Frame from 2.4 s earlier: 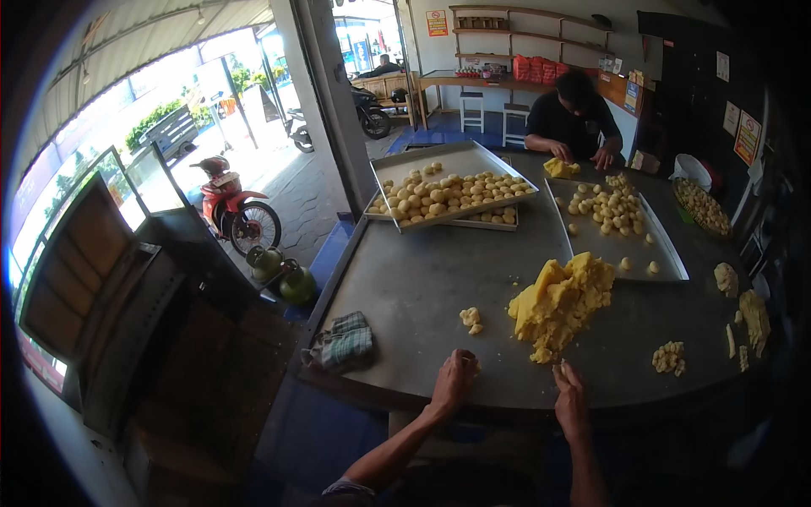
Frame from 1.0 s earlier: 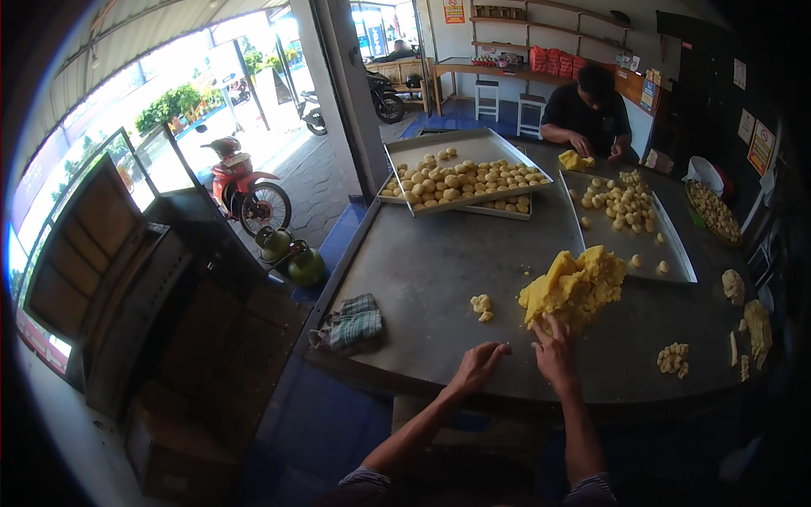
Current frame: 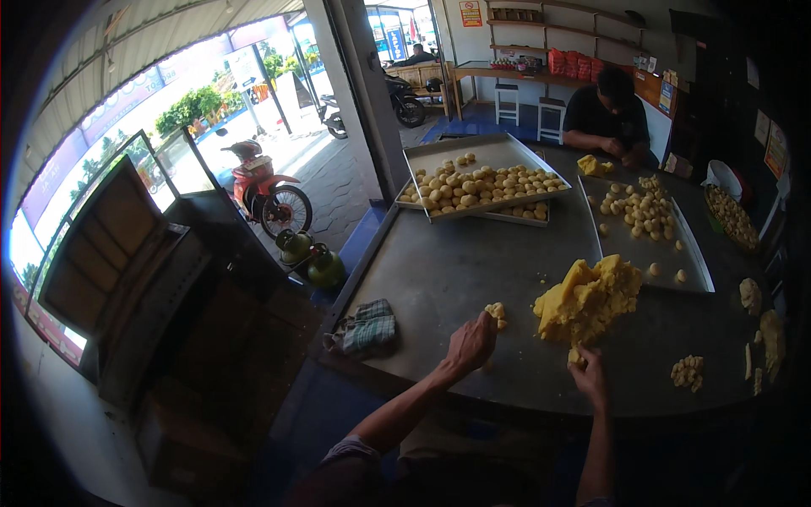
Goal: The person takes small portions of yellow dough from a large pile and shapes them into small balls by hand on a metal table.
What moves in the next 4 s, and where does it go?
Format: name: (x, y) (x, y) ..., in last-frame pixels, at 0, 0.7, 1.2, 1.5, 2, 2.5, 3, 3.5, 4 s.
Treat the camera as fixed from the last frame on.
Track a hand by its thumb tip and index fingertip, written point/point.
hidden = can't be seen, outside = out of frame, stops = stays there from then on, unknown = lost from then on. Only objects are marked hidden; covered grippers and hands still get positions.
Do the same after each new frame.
small dough ball: (487, 360) (487, 306) hidden hidden hidden hidden hidden hidden hidden
small dough ball: hidden hidden (477, 319) hidden hidden hidden (512, 362) (519, 365) (536, 369)
left hand: (494, 335)/(488, 329) (485, 303)/(484, 279) (484, 325)/(481, 317) (514, 356)/(510, 337) (522, 350)/(528, 323) (500, 366)/(502, 348) (510, 355)/(508, 347) (520, 374)/(518, 366) (531, 383)/(528, 371)
right hand: (569, 363)/(578, 348) (582, 348)/(593, 327) (588, 369)/(596, 348) (578, 366)/(581, 353) (591, 373)/(596, 352) (587, 369)/(586, 355) (588, 390)/(587, 371) (520, 384)/(516, 367) (525, 378)/(529, 352)

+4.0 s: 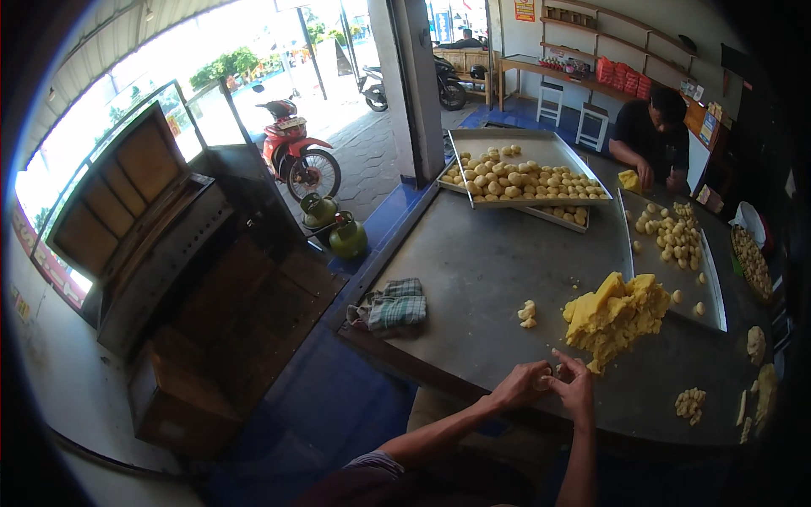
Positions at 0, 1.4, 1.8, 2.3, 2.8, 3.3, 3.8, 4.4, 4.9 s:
small dough ball: (555, 373) (512, 365) (514, 359) hidden hidden hidden hidden hidden hidden
left hand: (550, 387)/(548, 374) (530, 327)/(521, 326) (517, 364)/(520, 347) (525, 326)/(527, 308) (531, 312)/(517, 305) (512, 321)/(512, 310) (533, 331)/(533, 308) (532, 329)/(539, 305) (509, 358)/(510, 338)
right hand: (544, 380)/(552, 355) (586, 378)/(596, 363) (591, 382)/(592, 380) (585, 380)/(598, 369) (586, 379)/(598, 363) (587, 384)/(599, 368) (583, 374)/(585, 360) (597, 381)/(606, 366) (592, 380)/(591, 371)

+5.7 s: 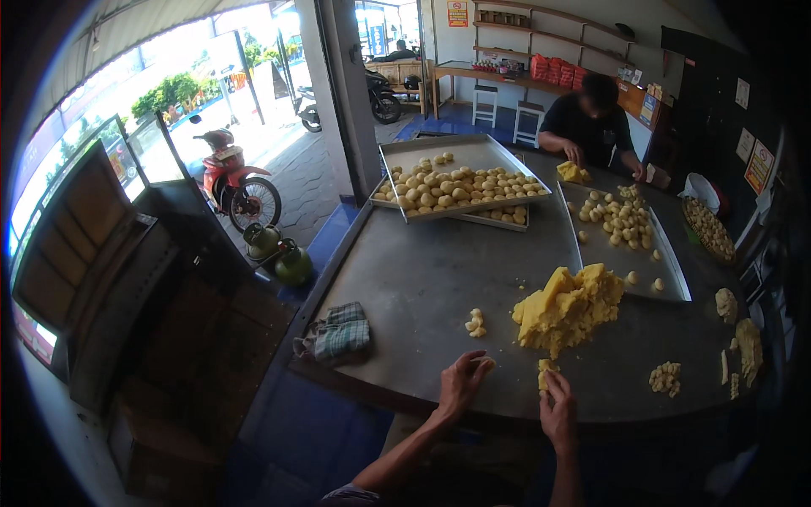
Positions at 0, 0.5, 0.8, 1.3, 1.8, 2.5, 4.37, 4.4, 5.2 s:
left hand: (488, 361)/(483, 353) (493, 378)/(490, 371) (491, 388)/(488, 372) (503, 391)/(499, 384) (490, 365)/(490, 363) (482, 375)/(479, 367) (455, 366)/(461, 350) (459, 378)/(468, 362) (488, 349)/(493, 328)
right hand: (546, 391)/(548, 372) (500, 387)/(497, 373) (493, 388)/(489, 375) (496, 388)/(494, 366) (561, 370)/(566, 354) (543, 379)/(543, 367) (552, 376)/(555, 358) (551, 375)/(555, 356) (551, 373)/(549, 364)

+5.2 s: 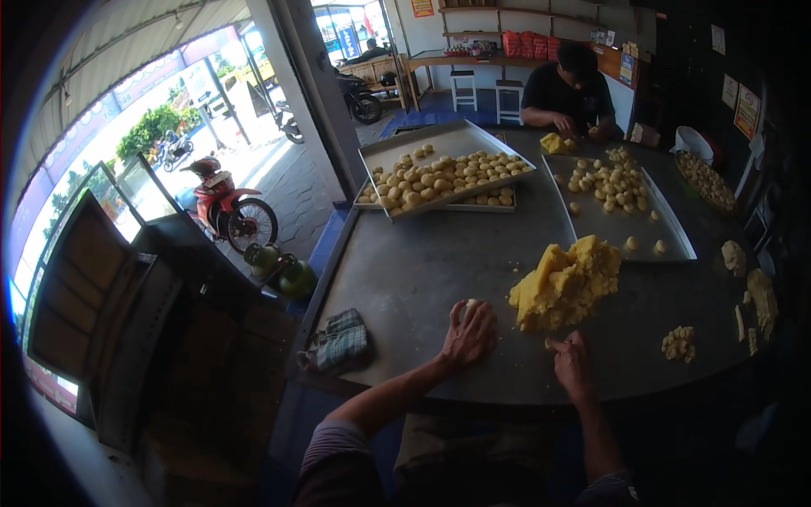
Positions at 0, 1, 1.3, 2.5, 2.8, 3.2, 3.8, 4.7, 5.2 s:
small dough ball: hidden (520, 359) (493, 364) hidden hidden (455, 360) (458, 363) hidden hidden
left hand: (491, 337)/(493, 316) (519, 357)/(516, 347) (496, 370)/(493, 359) (475, 354)/(478, 356) (475, 366)/(474, 357) (455, 354)/(453, 345) (456, 369)/(458, 351) (462, 301)/(460, 302) (463, 371)/(457, 354)
right hand: (559, 354)/(557, 345) (521, 365)/(523, 347) (500, 374)/(498, 360) (554, 367)/(553, 355) (551, 368)/(549, 357) stops

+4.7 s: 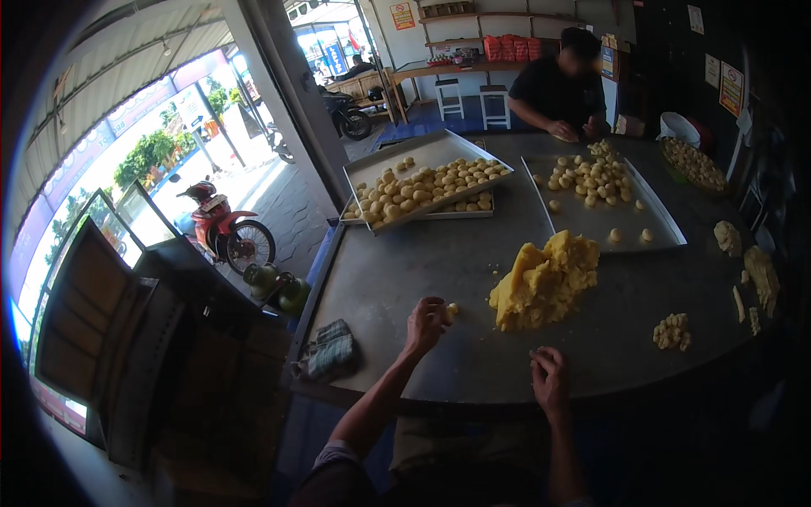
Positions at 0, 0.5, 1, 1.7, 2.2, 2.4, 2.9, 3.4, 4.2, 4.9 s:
wedge-shaped yellow dough chunk: hidden hidden hidden (578, 255) (583, 269) (581, 280) (601, 293) stops
crumbly yellow dough chunk: hidden hidden hidden hidden hidden (560, 312) (546, 331) stops
left hand: (445, 306)/(444, 307) (449, 374)/(442, 358) (472, 336)/(467, 309) (453, 367)/(444, 353) (451, 356)/(448, 349) (449, 358)/(447, 351) stops
right hand: (535, 363)/(534, 355) (535, 365)/(533, 355) (542, 325)/(544, 314) (570, 279)/(591, 249) (570, 299)/(582, 288) (559, 318)/(574, 305) (544, 355)/(556, 331) (545, 355)/(556, 336) (563, 364)/(569, 349) (576, 364)/(575, 347)

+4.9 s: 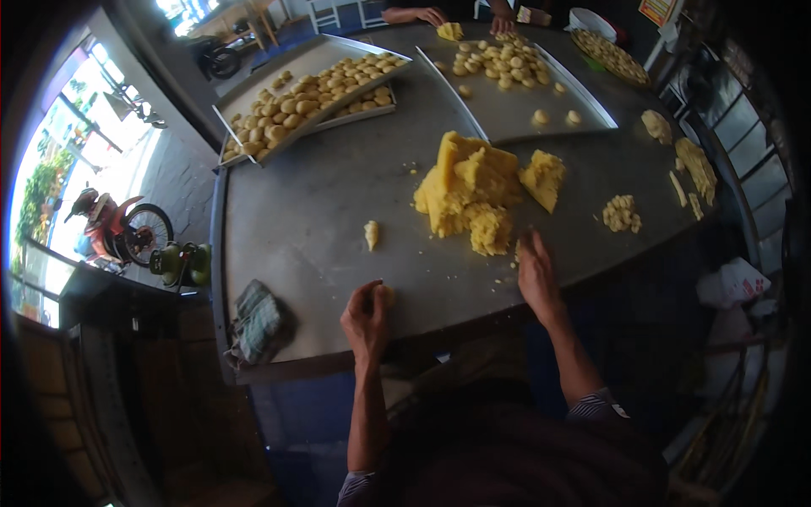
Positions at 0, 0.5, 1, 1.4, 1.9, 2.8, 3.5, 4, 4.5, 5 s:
small dough ball: (384, 295) (382, 297) (381, 298) (439, 277) (419, 293) (402, 283) (382, 298) (384, 298) hidden hidden
left hand: (382, 288)/(378, 284) (378, 288)/(374, 285) (371, 287)/(372, 286) (427, 279)/(431, 275) (430, 299)/(417, 287) (407, 281)/(411, 282) (371, 289)/(372, 293) (384, 299)/(376, 283) (376, 243)/(376, 226) (362, 258)/(358, 257)
right hand: (526, 256)/(520, 238) (496, 286)/(487, 281) (439, 298)/(420, 289) (445, 286)/(440, 266) (426, 301)/(415, 290) (494, 253)/(495, 233) (491, 262)/(492, 243) (491, 263)/(494, 253) (484, 257)/(503, 220) (510, 247)/(507, 230)

